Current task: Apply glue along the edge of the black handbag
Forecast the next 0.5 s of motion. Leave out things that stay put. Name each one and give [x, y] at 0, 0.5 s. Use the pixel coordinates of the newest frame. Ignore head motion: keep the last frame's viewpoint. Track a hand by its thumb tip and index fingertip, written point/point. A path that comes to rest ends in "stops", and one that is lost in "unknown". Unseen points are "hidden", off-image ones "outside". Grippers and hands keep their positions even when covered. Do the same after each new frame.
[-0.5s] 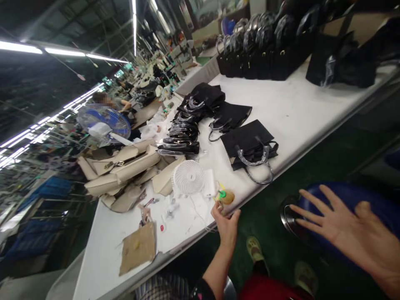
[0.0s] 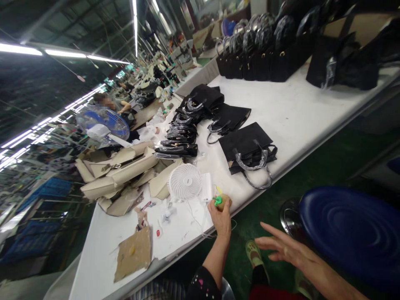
left hand: [227, 200]/[218, 199] [217, 204]/[214, 200]
right hand: [282, 241]/[259, 224] [280, 248]/[265, 243]

